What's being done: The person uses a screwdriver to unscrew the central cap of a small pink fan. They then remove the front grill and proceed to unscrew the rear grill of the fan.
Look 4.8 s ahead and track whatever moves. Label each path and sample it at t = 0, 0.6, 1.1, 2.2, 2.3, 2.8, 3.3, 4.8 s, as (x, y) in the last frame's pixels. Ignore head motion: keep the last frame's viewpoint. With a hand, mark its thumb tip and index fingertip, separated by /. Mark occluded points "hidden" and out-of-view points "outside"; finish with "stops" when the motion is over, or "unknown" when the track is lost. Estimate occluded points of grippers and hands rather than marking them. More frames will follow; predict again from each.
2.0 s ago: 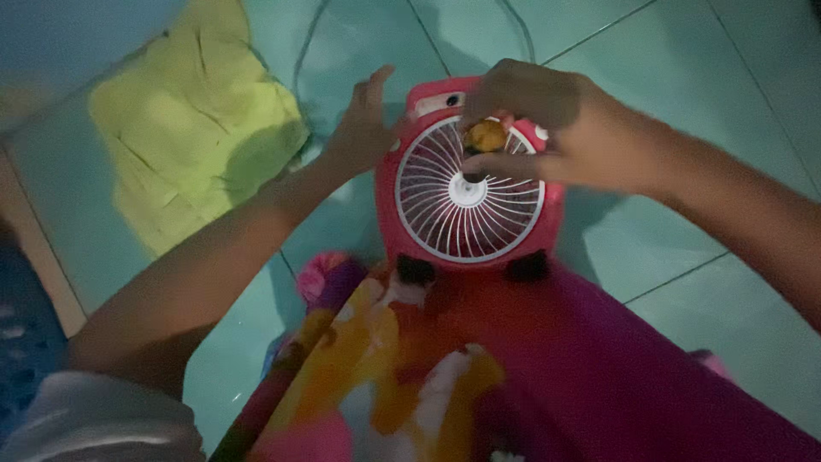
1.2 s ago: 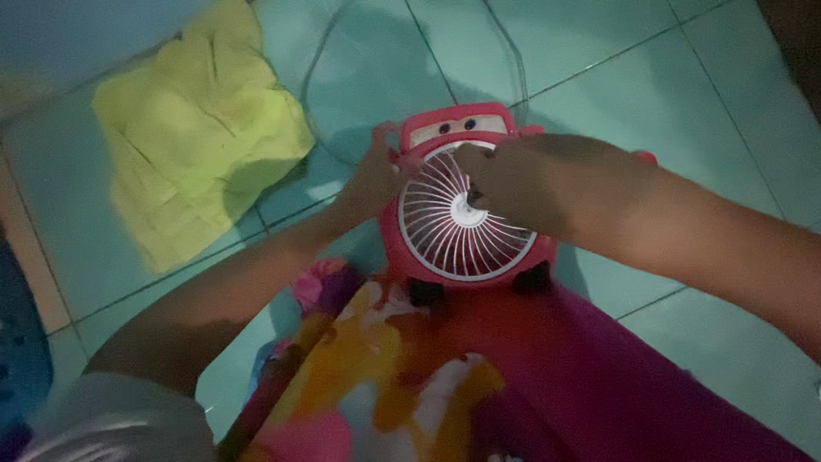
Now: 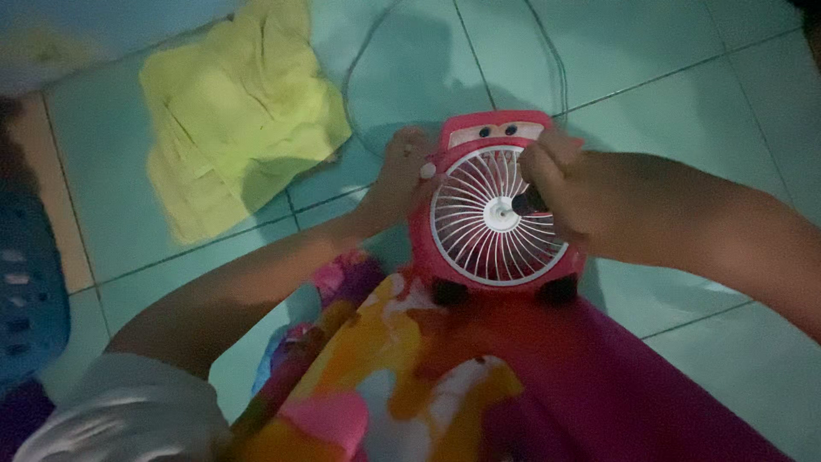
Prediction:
left hand: (438, 178)/(430, 143) (439, 177)/(434, 151) (444, 176)/(429, 141) (440, 189)/(439, 161) (440, 191)/(439, 159) (439, 190)/(433, 151) (436, 192)/(433, 156) (434, 194)/(436, 164)
right hand: (563, 213)/(566, 181) (568, 224)/(577, 177) (536, 197)/(543, 193) (585, 186)/(572, 181) (557, 188)/(562, 172) (568, 207)/(565, 191) (561, 204)/(519, 158) (530, 199)/(527, 147)

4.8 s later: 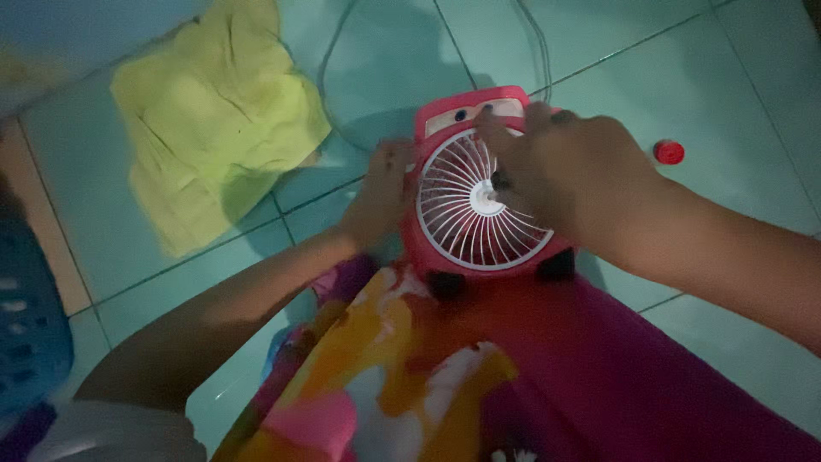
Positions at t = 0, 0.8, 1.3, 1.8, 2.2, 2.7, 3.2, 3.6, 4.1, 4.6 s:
black and yellow screwdriver: (503, 181) (518, 172) (509, 181) (525, 180) (515, 183) (526, 178) (527, 167) (524, 176) stops
left hand: (416, 183)/(415, 152) (420, 173)/(411, 137) (420, 179)/(414, 150) (421, 181)/(415, 147) (422, 181)/(411, 145) (431, 228)/(393, 163) (442, 171)/(421, 128) (446, 200)/(439, 140) (460, 225)/(462, 197) (494, 229)/(502, 145)
right hand: (505, 179)/(498, 126) (553, 176)/(548, 142) (524, 189)/(545, 164) (563, 182)/(540, 138) (553, 187)/(549, 163) (550, 209)/(556, 152) (527, 190)/(572, 153) (550, 197)/(533, 135) (516, 169)/(546, 135) (555, 205)/(524, 148)

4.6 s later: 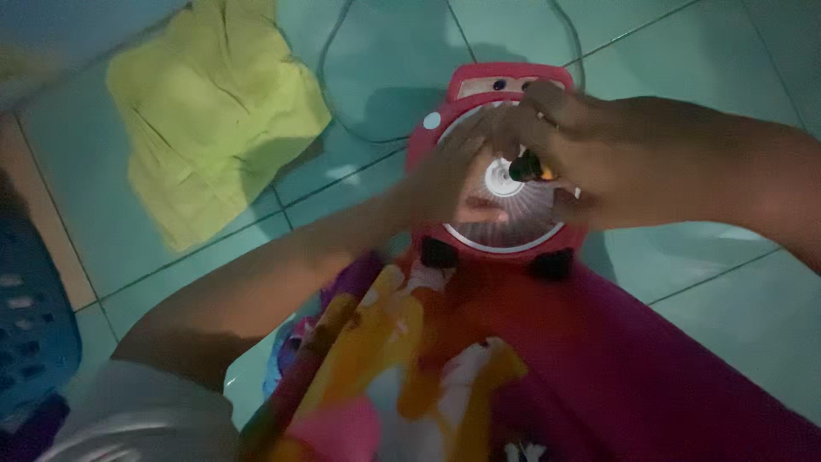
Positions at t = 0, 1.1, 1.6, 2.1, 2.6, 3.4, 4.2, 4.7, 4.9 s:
black and yellow screwdriver: (527, 167) (521, 148) (523, 151) (532, 152) (524, 163) (522, 155) (536, 155) (527, 154) (528, 151)
left hand: (500, 218)/(508, 132) (497, 218)/(481, 127) (492, 216)/(488, 143) (485, 229)/(476, 153) (487, 241)/(480, 160) (482, 245)/(476, 167) (473, 240)/(473, 185) (464, 233)/(470, 189) (465, 232)/(467, 194)
right hand: (565, 193)/(533, 135) (536, 144)/(534, 88) (550, 141)/(518, 104) (535, 168)/(544, 114) (555, 166)/(511, 126) (543, 184)/(523, 130) (572, 160)/(534, 104) (569, 152)/(530, 110) (561, 153)/(531, 111)

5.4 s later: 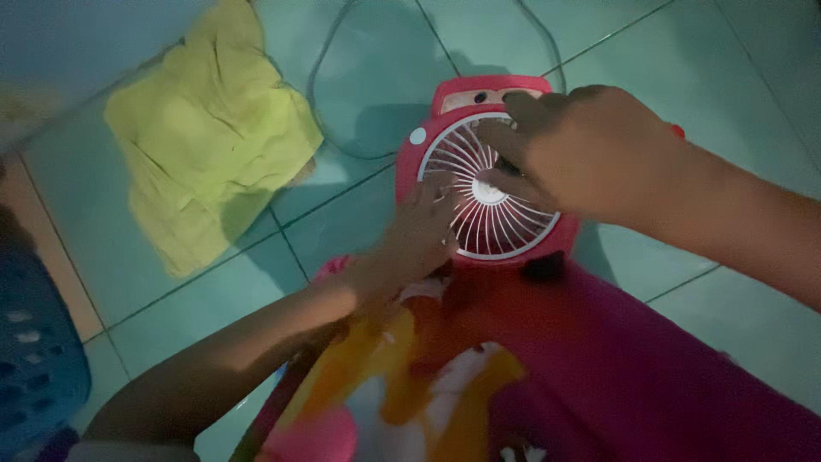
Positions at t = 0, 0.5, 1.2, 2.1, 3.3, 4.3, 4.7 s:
black and yellow screwdriver: (508, 164) (505, 181) (506, 154) (476, 165) (476, 153) (487, 143) (509, 145)
small pink car-shaped fan: (489, 180) (489, 182) (478, 174) (460, 172) (461, 172) (475, 177) (482, 177)
left hand: (446, 232)/(457, 192) (426, 173)/(399, 150) (405, 173)/(381, 163) (485, 215)/(460, 144) (480, 201)/(462, 153) (492, 202)/(472, 150) (492, 200)/(472, 146)
right hand: (499, 184)/(500, 130) (548, 186)/(505, 159) (508, 170)/(490, 106) (508, 166)/(470, 137) (478, 170)/(508, 136) (481, 148)/(514, 134) (527, 161)/(487, 102)

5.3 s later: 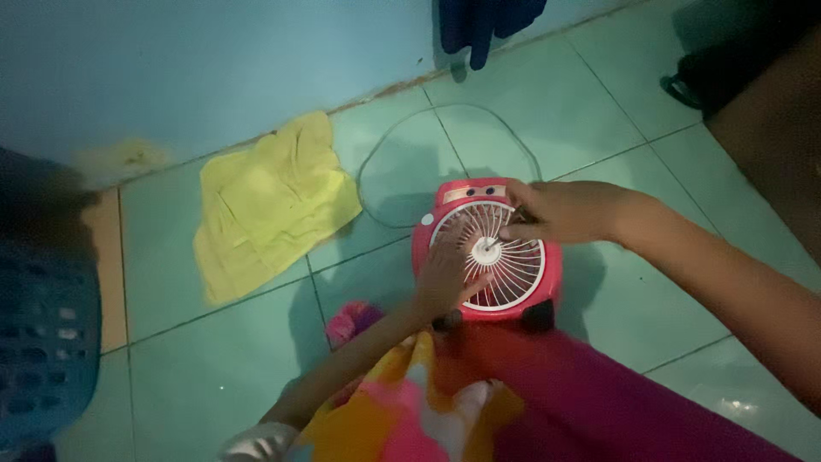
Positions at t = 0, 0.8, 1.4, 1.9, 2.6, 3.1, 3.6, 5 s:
black and yellow screwdriver: (514, 225) (511, 223) (503, 230) (499, 219) (492, 232) (499, 227) (503, 226) (499, 218)
left hand: (491, 277)/(479, 231) (463, 259)/(474, 227) (383, 239)/(392, 231) (381, 236)/(401, 203) (469, 285)/(449, 211) (466, 285)/(440, 210) (466, 283)/(454, 216) (480, 293)/(466, 224)
right hand: (515, 235)/(525, 204) (524, 232)/(509, 214) (497, 227)/(536, 222) (509, 238)/(497, 197) (480, 224)/(519, 213) (508, 230)/(517, 201) (514, 244)/(505, 198) (501, 226)/(501, 185)

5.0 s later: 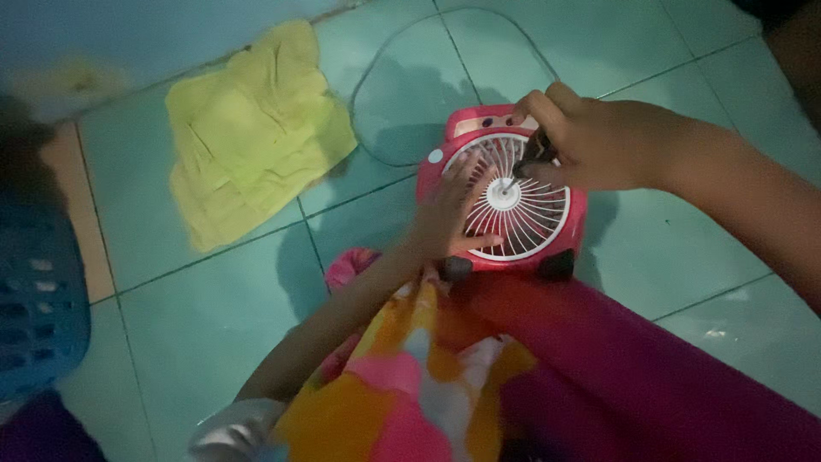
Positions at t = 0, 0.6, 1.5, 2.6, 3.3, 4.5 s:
black and yellow screwdriver: (530, 159) (523, 162) (528, 170) (534, 173) (556, 168) (545, 181)
left hand: (499, 245)/(487, 167) (500, 228)/(493, 163) (508, 231)/(523, 164) (515, 216)/(519, 175) (576, 157)/(575, 109) (441, 192)/(434, 174)
right hand: (534, 169)/(534, 116) (508, 150)/(549, 119) (535, 156)/(561, 152) (521, 174)/(547, 142) (547, 171)/(560, 139) (543, 155)/(571, 142)

